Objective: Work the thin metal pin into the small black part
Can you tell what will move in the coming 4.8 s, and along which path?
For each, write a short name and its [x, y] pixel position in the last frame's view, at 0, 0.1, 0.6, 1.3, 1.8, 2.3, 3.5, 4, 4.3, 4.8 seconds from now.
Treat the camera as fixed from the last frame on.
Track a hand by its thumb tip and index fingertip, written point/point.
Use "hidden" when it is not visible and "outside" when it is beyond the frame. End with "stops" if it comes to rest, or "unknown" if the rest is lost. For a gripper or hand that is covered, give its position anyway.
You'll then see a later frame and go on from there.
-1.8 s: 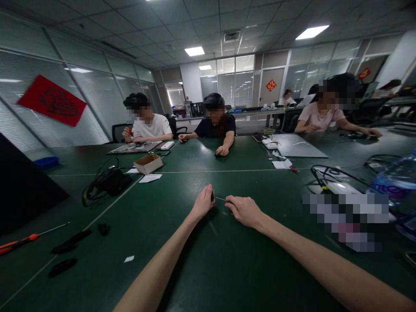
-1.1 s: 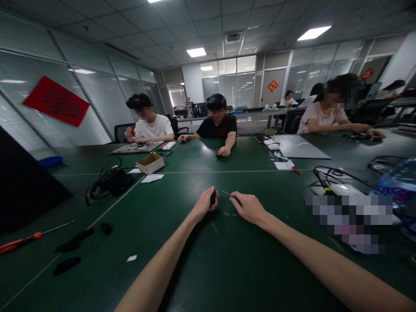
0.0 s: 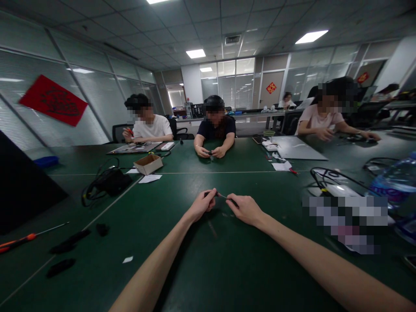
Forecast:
thin metal pin tool with black handle: [228, 199] [229, 199] [229, 200] [230, 201] [229, 203] [228, 204] [227, 207] stops
left hand: [216, 190]/[220, 196] [215, 190]/[220, 197] [213, 188]/[219, 201] [211, 189]/[216, 203] stops
right hand: [229, 202]/[227, 199] [229, 203]/[227, 199] [229, 204]/[227, 201] [229, 205]/[228, 202] [228, 206]/[227, 205] [230, 207]/[228, 206] [229, 210]/[227, 209] stops

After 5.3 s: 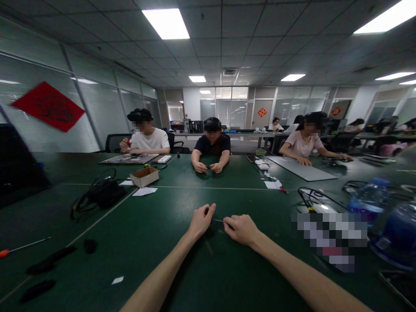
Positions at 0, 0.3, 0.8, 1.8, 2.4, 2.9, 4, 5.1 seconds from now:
small black plastic part: [209, 214] [208, 213] [208, 212] [208, 214] [210, 214] [210, 218] outside [205, 301]
thin metal pin tool with black handle: [225, 222] [225, 222] [224, 222] [223, 220] [227, 212] [226, 220] outside outside
left hand: [214, 206]/[211, 216] [212, 206]/[212, 216] [212, 204]/[211, 217] [210, 203]/[211, 215] [215, 206]/[214, 218] [214, 209]/[215, 219] [216, 303]/outside [200, 273]/[211, 294]
right hand: [226, 225]/[227, 225] [226, 225]/[226, 225] [225, 226]/[223, 222] [225, 225]/[222, 220] [228, 215]/[225, 211] [225, 226]/[219, 214] outside outside

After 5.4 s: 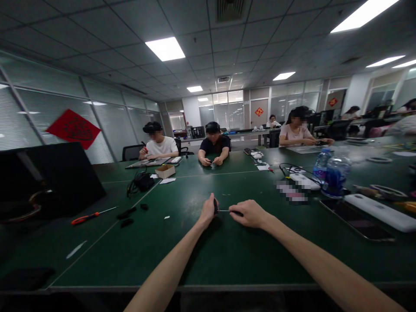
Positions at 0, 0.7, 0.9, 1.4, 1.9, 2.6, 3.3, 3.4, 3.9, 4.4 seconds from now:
left hand: [212, 194]/[219, 206] [215, 195]/[222, 208] [216, 195]/[221, 210] [217, 197]/[221, 211] [217, 197]/[220, 210] [218, 197]/[220, 209] [221, 198]/[220, 208] [221, 198]/[220, 208] [215, 196]/[219, 210] [214, 196]/[219, 211]

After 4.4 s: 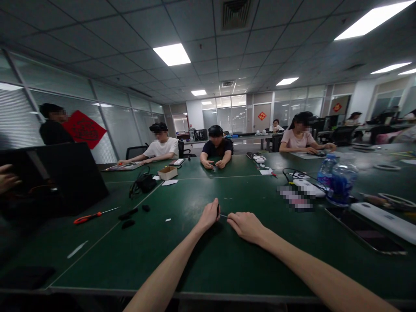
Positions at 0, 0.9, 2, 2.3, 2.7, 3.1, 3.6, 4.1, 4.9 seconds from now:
thin metal pin tool with black handle: [229, 218] [229, 219] [229, 220] [228, 220] [228, 220] [229, 218] [237, 208] [229, 217] [230, 217]
right hand: [230, 221]/[230, 221] [229, 225]/[226, 219] [228, 226]/[226, 219] [228, 226]/[226, 220] [228, 225]/[227, 221] [228, 223]/[227, 219] [238, 210]/[238, 210] [229, 221]/[228, 216] [231, 221]/[227, 216]

